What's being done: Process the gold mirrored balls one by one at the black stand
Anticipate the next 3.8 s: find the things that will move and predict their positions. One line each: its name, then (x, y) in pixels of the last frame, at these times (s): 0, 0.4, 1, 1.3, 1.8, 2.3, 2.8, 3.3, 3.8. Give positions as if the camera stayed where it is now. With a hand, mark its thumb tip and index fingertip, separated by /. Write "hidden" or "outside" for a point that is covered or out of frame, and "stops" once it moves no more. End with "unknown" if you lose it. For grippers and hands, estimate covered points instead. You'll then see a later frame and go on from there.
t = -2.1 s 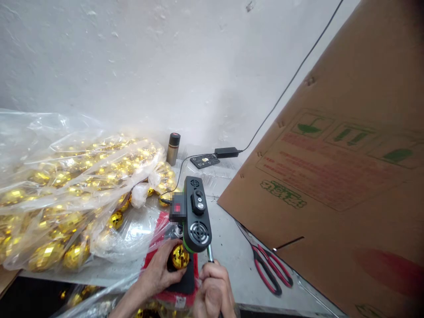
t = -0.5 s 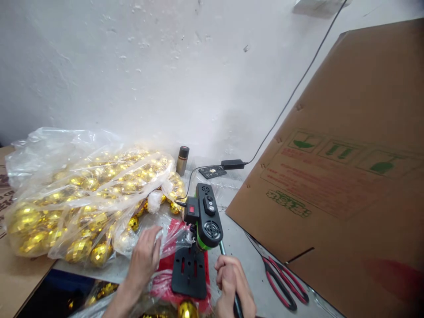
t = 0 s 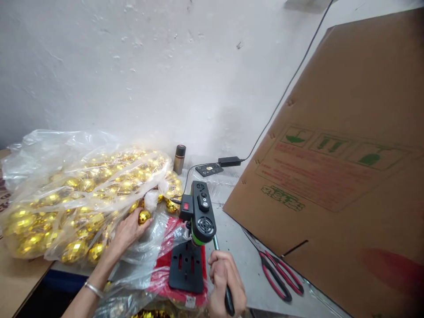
gold mirrored ball: (144, 217) (165, 235) (185, 254) (185, 253) (186, 254) (189, 258) stops
metal drill press lever with black grip: (223, 273) (231, 264) (230, 271) (230, 272) (230, 273) (228, 275) (222, 271) stops
left hand: (149, 220)/(145, 213) (167, 229)/(166, 223) (186, 264)/(188, 246) (187, 262)/(187, 241) (189, 264)/(187, 244) (192, 270)/(192, 250) stops
right hand: (220, 262)/(208, 281) (226, 247)/(215, 267) (223, 254)/(212, 270) (224, 254)/(214, 272) (224, 256)/(210, 273) (224, 261)/(210, 277) (222, 270)/(206, 284) stops

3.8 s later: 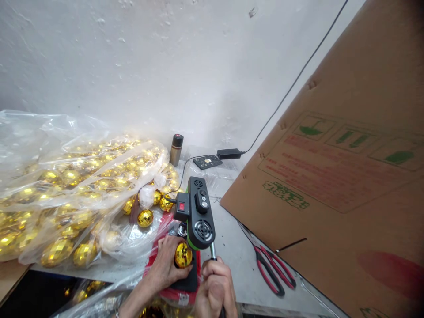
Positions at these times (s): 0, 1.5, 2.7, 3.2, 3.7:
gold mirrored ball: (146, 218) (143, 221) (182, 254) stops
left hand: (185, 266)/(186, 246) (147, 219)/(148, 210) (181, 259)/(180, 238) (182, 267)/(184, 247) (184, 268)/(186, 249)
right hand: (218, 278)/(200, 288) (219, 265)/(204, 286) (214, 272)/(203, 288) (216, 275)/(201, 293) unknown

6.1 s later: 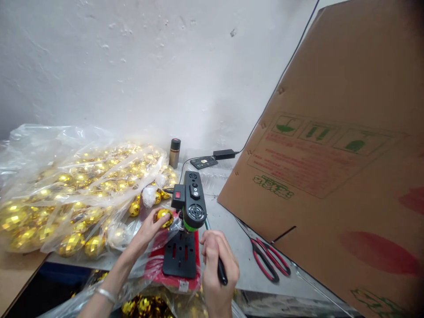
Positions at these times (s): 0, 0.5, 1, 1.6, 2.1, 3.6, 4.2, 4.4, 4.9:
gold mirrored ball: (164, 218) (178, 241) (183, 245) (183, 245) (183, 246) hidden hidden hidden hidden
gold mirrored ball: hidden (159, 206) (159, 206) (159, 206) (159, 206) (161, 212) (178, 243) (181, 245) (183, 245)
metal drill press lever with black grip: (215, 251) (217, 249) (214, 256) (211, 261) (211, 262) (216, 254) (217, 253) (216, 255) (211, 259)
left hand: (171, 211)/(168, 210) (182, 244)/(177, 232) (187, 254)/(183, 240) (188, 256)/(184, 240) (186, 257)/(184, 239) (165, 209)/(162, 208) (181, 252)/(176, 235) (184, 256)/(182, 237) (185, 257)/(184, 241)
right hand: (211, 237)/(201, 254) (211, 233)/(203, 252) (209, 246)/(198, 257) (207, 257)/(195, 266) (207, 258)/(196, 266) (211, 241)/(200, 259) (211, 239)/(201, 255) (211, 241)/(201, 255) (209, 255)/(197, 267)

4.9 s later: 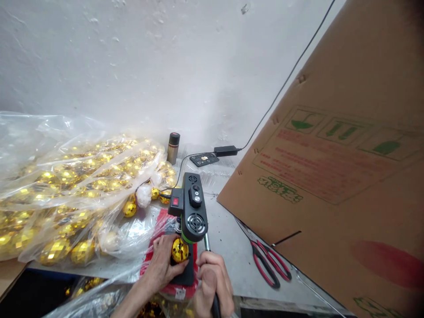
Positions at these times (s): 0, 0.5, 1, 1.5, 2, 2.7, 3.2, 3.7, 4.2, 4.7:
gold mirrored ball: (130, 208) (130, 208) (130, 208) (130, 208) (130, 208) (141, 216) (171, 246) (178, 250) stops
metal drill press lever with black grip: (211, 273) (211, 271) (211, 271) (215, 272) (214, 273) (214, 273) (220, 268) (217, 271) (211, 274) (211, 270)
left hand: (181, 259)/(181, 242) (182, 262)/(181, 245) (182, 261)/(182, 242) (183, 261)/(183, 240) (141, 226)/(144, 214) (147, 215)/(145, 209) (176, 247)/(171, 232) (180, 257)/(178, 236) (181, 262)/(179, 239) (181, 263)/(180, 239)
right hand: (210, 269)/(195, 282) (210, 269)/(195, 282) (210, 269)/(196, 283) (212, 262)/(201, 283) (208, 260)/(197, 278) (209, 259)/(198, 280) (214, 248)/(203, 269) (212, 255)/(199, 270) (209, 268)/(195, 282) (207, 268)/(193, 284)

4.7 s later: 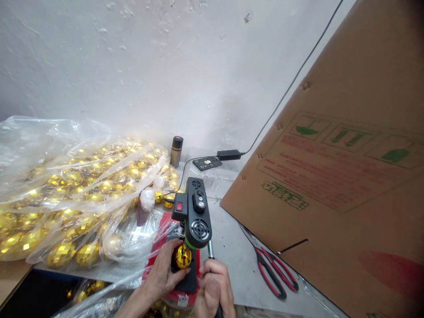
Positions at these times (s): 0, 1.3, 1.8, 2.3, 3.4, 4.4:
gold mirrored ball: (183, 256) (182, 255) (163, 291) hidden hidden hidden
gold mirrored ball: (169, 201) (169, 201) (169, 201) (162, 218) (179, 252) (178, 254)
metal drill press lever with black grip: (215, 277) (224, 277) (222, 277) (220, 276) (221, 280) (226, 279)
left hand: (183, 268)/(182, 243) (182, 268)/(181, 244) (169, 213)/(172, 206) (167, 220)/(163, 208) (180, 263)/(181, 241) (178, 264)/(184, 249)
right hand: (211, 275)/(197, 291) (220, 261)/(205, 284) unknown

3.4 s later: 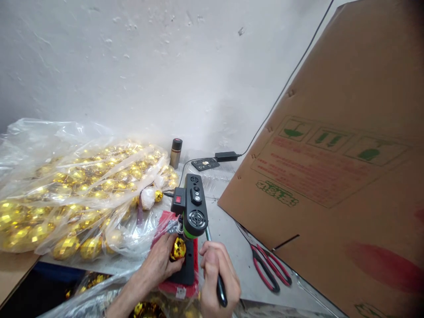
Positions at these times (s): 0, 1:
right hand: (210, 253)/(199, 267) (213, 244)/(201, 264)

